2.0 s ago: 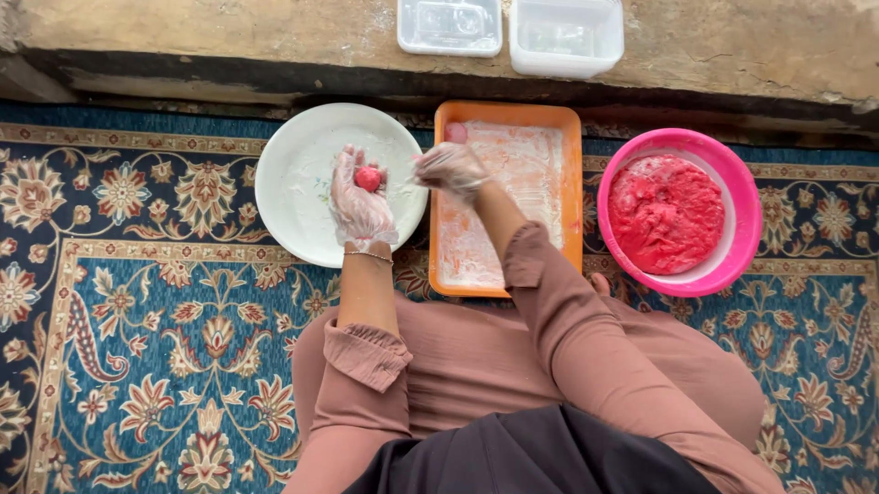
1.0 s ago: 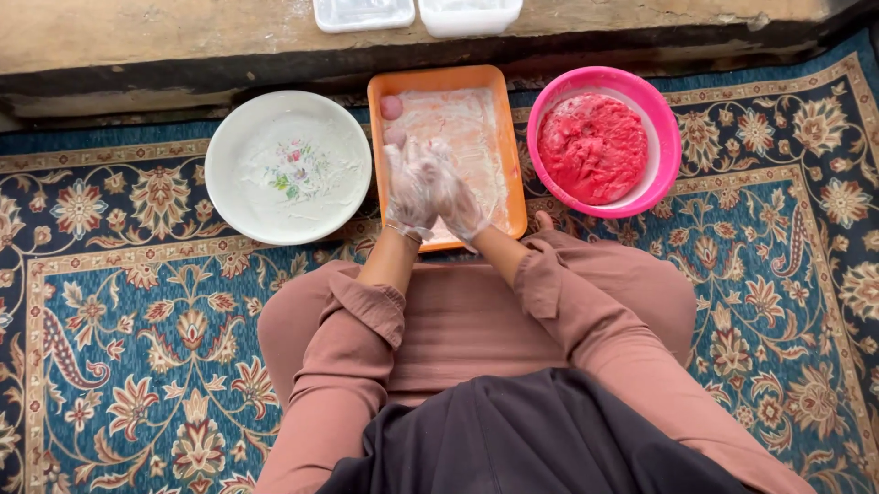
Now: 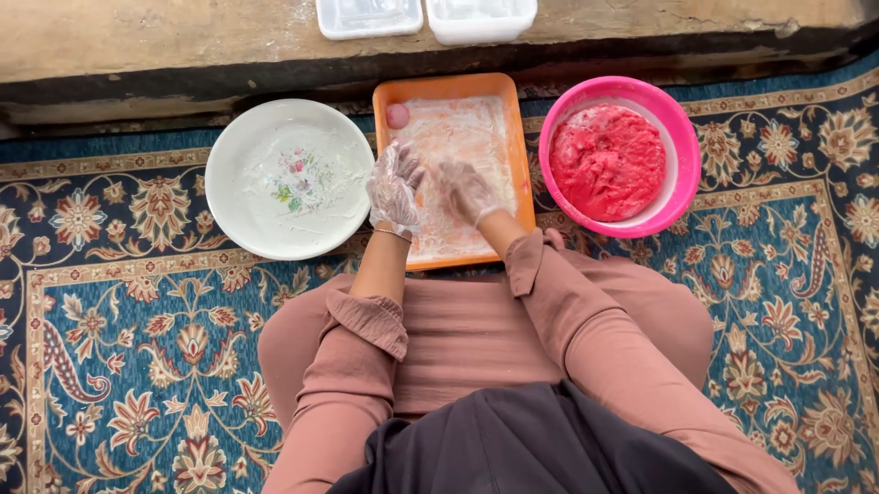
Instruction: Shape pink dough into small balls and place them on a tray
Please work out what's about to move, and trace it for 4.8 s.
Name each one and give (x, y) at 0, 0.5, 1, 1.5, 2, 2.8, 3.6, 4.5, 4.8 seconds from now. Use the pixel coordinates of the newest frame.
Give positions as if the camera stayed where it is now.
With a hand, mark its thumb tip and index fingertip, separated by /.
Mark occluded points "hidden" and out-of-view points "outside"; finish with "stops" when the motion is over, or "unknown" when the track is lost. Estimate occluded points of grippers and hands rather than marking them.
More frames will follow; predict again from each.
small pink dough ball: hidden (417, 173) hidden hidden hidden (425, 184) (456, 193) (446, 189) (445, 191)
left hand: (391, 149)/(395, 144) (417, 151)/(430, 139) (413, 142)/(435, 118) (432, 153)/(434, 122) (400, 128)/(437, 130) (409, 131)/(436, 109) (429, 148)/(453, 119) (443, 144)/(462, 118) (424, 166)/(448, 150)
right hand: (438, 194)/(435, 169) (416, 155)/(417, 147) (417, 150)/(422, 117) (428, 190)/(413, 158) (444, 158)/(423, 157) (437, 163)/(440, 123) (451, 165)/(442, 152) (442, 154)/(438, 129) (423, 195)/(423, 170)

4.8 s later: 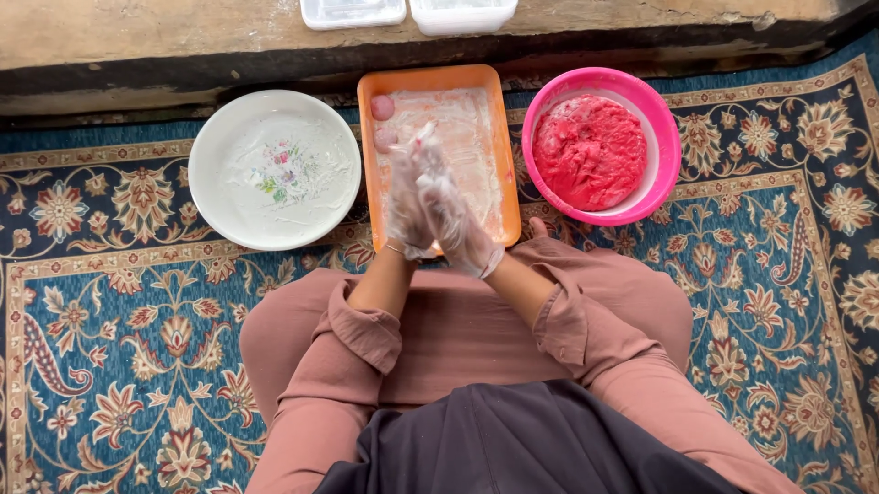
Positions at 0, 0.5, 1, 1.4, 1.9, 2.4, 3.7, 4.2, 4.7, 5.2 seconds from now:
small pink dough ball: (440, 193) (438, 196) (437, 195) (435, 194) (431, 197) (427, 201) (457, 185) (449, 187) (441, 189) (433, 164)
left hand: (418, 168)/(443, 152) (414, 150)/(440, 127) (394, 151)/(428, 128) (406, 154)/(445, 126) (379, 153)/(428, 117) (402, 148)/(436, 123) (419, 157)/(467, 143) (420, 152)/(446, 131) (419, 164)/(447, 136) (321, 149)/(326, 119)
right hand: (418, 198)/(417, 172) (453, 151)/(436, 119) (418, 193)/(407, 179) (430, 167)/(429, 168) (419, 181)/(410, 152) (419, 186)/(419, 150) (479, 117)/(476, 86) (436, 167)/(431, 147) (443, 171)/(433, 163) (428, 158)/(425, 151)

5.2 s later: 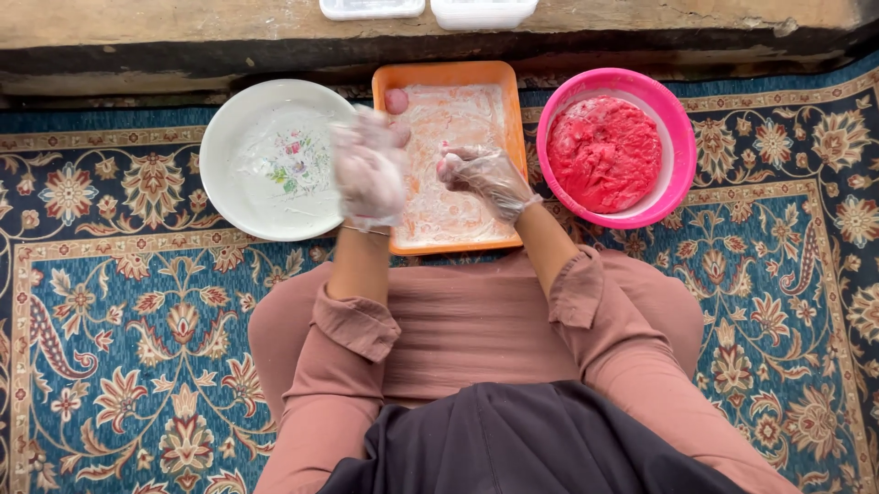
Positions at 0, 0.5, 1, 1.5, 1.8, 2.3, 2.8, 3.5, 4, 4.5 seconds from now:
small pink dough ball: (448, 166) (407, 179) (400, 178) stops
left hand: (333, 146)/(340, 116) (280, 149)/(306, 121) (272, 156)/(302, 121) (274, 151)/(306, 119) (275, 149)/(306, 118) (279, 144)/(305, 116) (289, 144)/(310, 121) (262, 152)/(286, 127) (271, 157)/(291, 127) (285, 148)/(309, 123)
right hand: (443, 159)/(439, 151) (404, 174)/(401, 165) (402, 182)/(398, 172) (395, 171)/(400, 160) (396, 174)/(402, 169) (489, 102)/(477, 96) (584, 165)/(590, 149) (585, 177)/(581, 166) (581, 169)/(584, 166) (614, 157)/(609, 139)

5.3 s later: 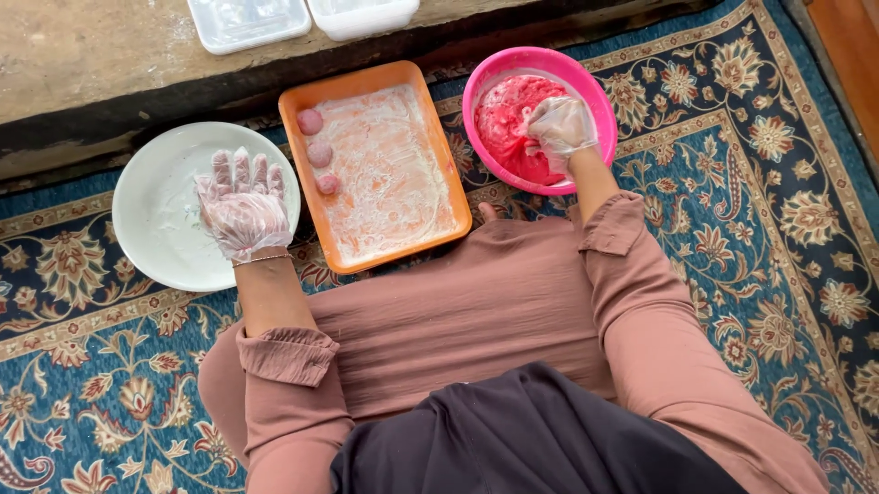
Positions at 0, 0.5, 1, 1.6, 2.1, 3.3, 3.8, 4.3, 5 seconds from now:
stretchy piece of pink dough: (533, 143) (465, 137) (377, 174) (330, 190) (341, 186) (348, 174) stops
pink bowl of dough: (540, 121) (540, 121) (540, 121) (540, 121) (540, 121) (525, 122) (513, 121) (491, 135) (491, 135)
left hand: (196, 186)/(215, 154) (375, 163)/(361, 140) (393, 171)/(377, 155) (339, 186)/(323, 169) (348, 181)/(335, 167) (349, 178)/(340, 161) (356, 178)/(348, 162) (350, 170)/(332, 145) (378, 172)/(359, 155)
right hand: (521, 140)/(517, 134) (483, 123)/(470, 103) (401, 175)/(378, 136) (495, 141)/(502, 131) (500, 133)/(504, 127) (448, 147)/(459, 133) (449, 143)/(452, 142) (405, 146)/(406, 118) (353, 158)/(361, 157)

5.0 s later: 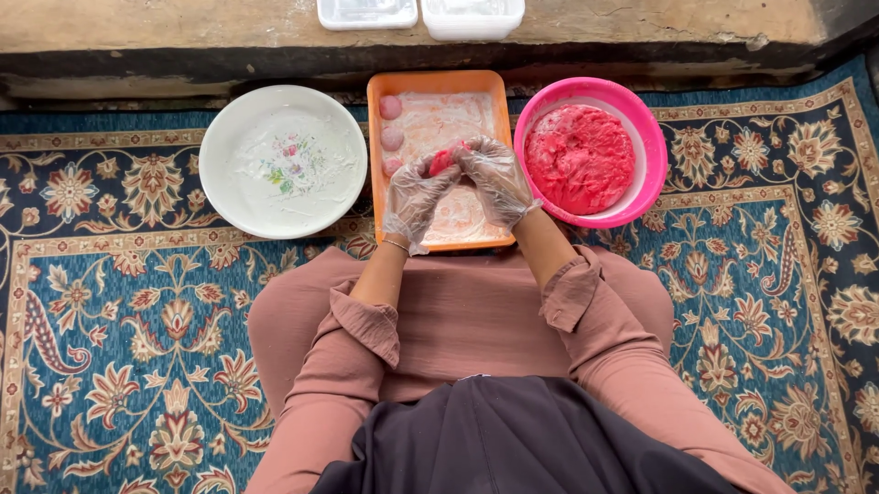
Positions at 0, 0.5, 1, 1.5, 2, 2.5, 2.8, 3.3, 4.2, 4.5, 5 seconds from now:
stretchy piece of pink dough: (442, 161) (413, 145) (455, 157) (440, 168) (455, 160) (432, 141) (411, 145) (448, 163) (448, 160) (447, 157) (446, 149)
left hand: (464, 167)/(449, 147) (416, 149)/(412, 127) (442, 166)/(443, 145) (457, 164)/(445, 154) (432, 156)/(425, 151) (421, 139)/(422, 133) (415, 144)/(408, 133) (443, 170)/(439, 144) (431, 152)/(415, 140) (417, 149)/(408, 141) (398, 139)/(393, 136)
right hand: (448, 147)/(455, 148) (497, 130)/(499, 93) (463, 155)/(470, 140) (450, 161)/(453, 156) (482, 147)/(487, 143) (501, 135)/(450, 125) (460, 170)/(427, 152) (438, 169)/(449, 135) (472, 153)/(481, 136) (484, 148)/(492, 133) (497, 136)/(504, 125)

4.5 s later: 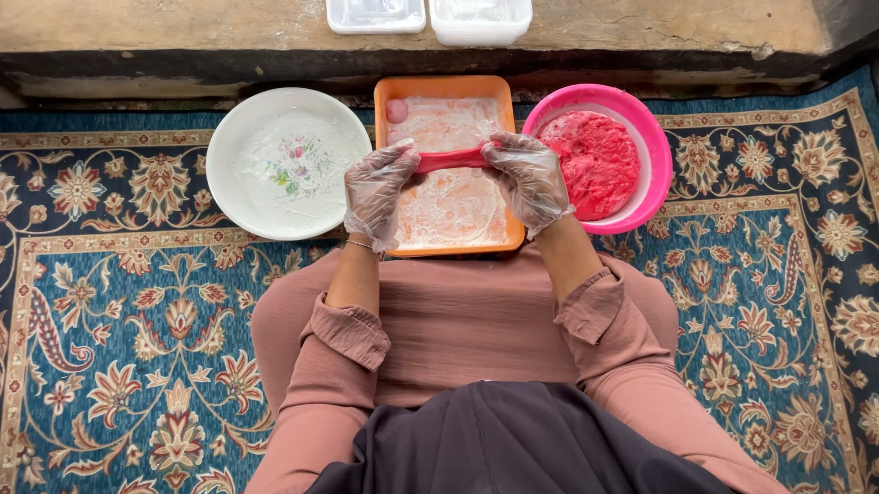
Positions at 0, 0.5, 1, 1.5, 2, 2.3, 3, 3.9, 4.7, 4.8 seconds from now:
stretchy piece of pink dough: (450, 159) (450, 151) (441, 144) (425, 150) (446, 157) (445, 165) (446, 154) (439, 140) (440, 157) (448, 157)
left hand: (421, 151)/(412, 143) (403, 141)/(397, 138) (427, 145)/(424, 137) (423, 146)/(411, 138) (454, 164)/(435, 138) (458, 167)/(442, 149) (418, 149)/(405, 137) (441, 147)/(431, 128) (436, 153)/(429, 138) (457, 161)/(441, 140)
right hand: (487, 151)/(495, 137) (500, 139)/(507, 129) (456, 166)/(468, 129) (504, 140)/(445, 135) (439, 181)/(456, 129) (450, 171)/(461, 149) (485, 151)/(493, 134) (484, 143)/(447, 118) (456, 155)/(476, 107) (443, 174)/(459, 126)

